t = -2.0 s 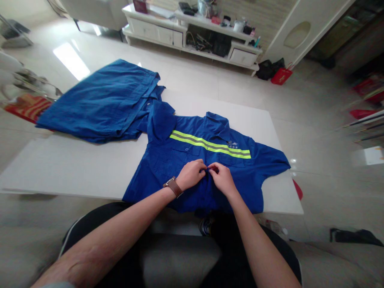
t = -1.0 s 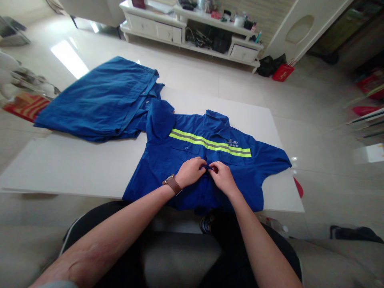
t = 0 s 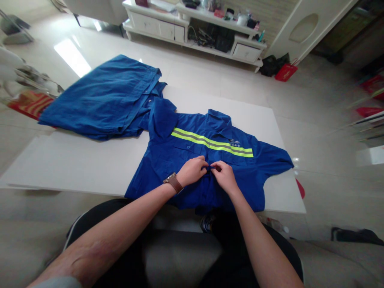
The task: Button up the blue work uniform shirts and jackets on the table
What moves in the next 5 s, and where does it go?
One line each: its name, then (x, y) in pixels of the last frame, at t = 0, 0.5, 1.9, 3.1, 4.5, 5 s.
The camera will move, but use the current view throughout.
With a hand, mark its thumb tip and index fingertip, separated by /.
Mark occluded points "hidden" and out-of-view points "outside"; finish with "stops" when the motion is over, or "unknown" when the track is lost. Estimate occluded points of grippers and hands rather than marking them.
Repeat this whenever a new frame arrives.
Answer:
blue work shirt with reflective stripes: (208, 157) (208, 156) (208, 163) (210, 174) (197, 169) (198, 170)
left hand: (205, 169)/(209, 170) (204, 168)/(209, 169) (202, 174)/(199, 175) (208, 165)/(211, 162) (195, 154)/(199, 156) (197, 156)/(197, 155)
right hand: (213, 169)/(210, 168) (213, 169)/(210, 168) (212, 170)/(212, 167) (216, 164)/(213, 163) (201, 155)/(199, 155) (204, 154)/(205, 158)

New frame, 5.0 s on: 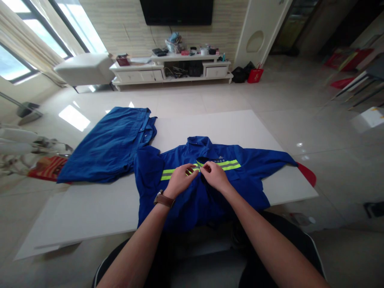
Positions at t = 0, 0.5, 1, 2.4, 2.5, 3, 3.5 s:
blue work shirt with reflective stripes: (200, 183) (203, 180) (204, 164) (210, 179) (211, 179) (210, 186) (198, 194)
left hand: (196, 170)/(196, 170) (191, 189)/(188, 168) (191, 185)/(194, 175) (210, 227)/(216, 218) (212, 225)/(217, 219) (210, 231)/(208, 227) (121, 202)/(120, 203)
right hand: (202, 167)/(204, 171) (214, 185)/(210, 167) (210, 139)/(209, 133) (284, 267)/(284, 241) (286, 279)/(285, 253) (289, 277)/(288, 251) (292, 281)/(291, 254)

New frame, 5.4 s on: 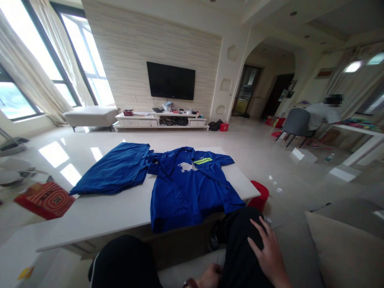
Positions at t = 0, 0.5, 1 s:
right hand: (250, 234)/(250, 220) (249, 234)/(248, 219) (243, 232)/(243, 218)

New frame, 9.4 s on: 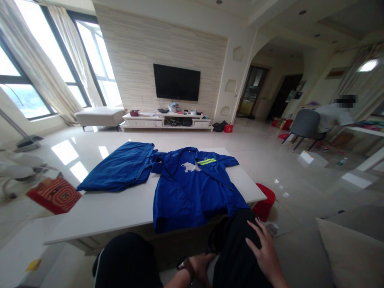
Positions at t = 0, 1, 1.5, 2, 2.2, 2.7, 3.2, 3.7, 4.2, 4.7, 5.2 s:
blue work shirt with reflective stripes: (193, 185) (194, 179) (194, 172) (194, 173) (192, 171) (189, 167) stops
right hand: (248, 236)/(248, 222) (213, 179)/(212, 174) (216, 172)/(217, 167) (233, 178)/(232, 180) (218, 173)/(216, 174) (197, 180)/(195, 177) (194, 179)/(193, 177) (191, 180)/(192, 180) (192, 181)/(191, 182) stops

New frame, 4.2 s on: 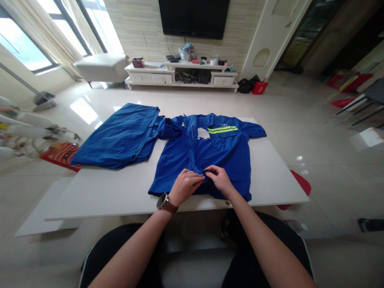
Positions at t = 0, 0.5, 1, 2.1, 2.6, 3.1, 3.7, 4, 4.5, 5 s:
left hand: (203, 181)/(205, 180) (200, 180)/(204, 182) (198, 180)/(202, 184) (200, 178)/(201, 179) (200, 179)/(201, 183) (198, 178)/(200, 178) (199, 176)/(200, 177) (194, 174)/(194, 176) (205, 177)/(201, 179) (193, 179)/(193, 171)

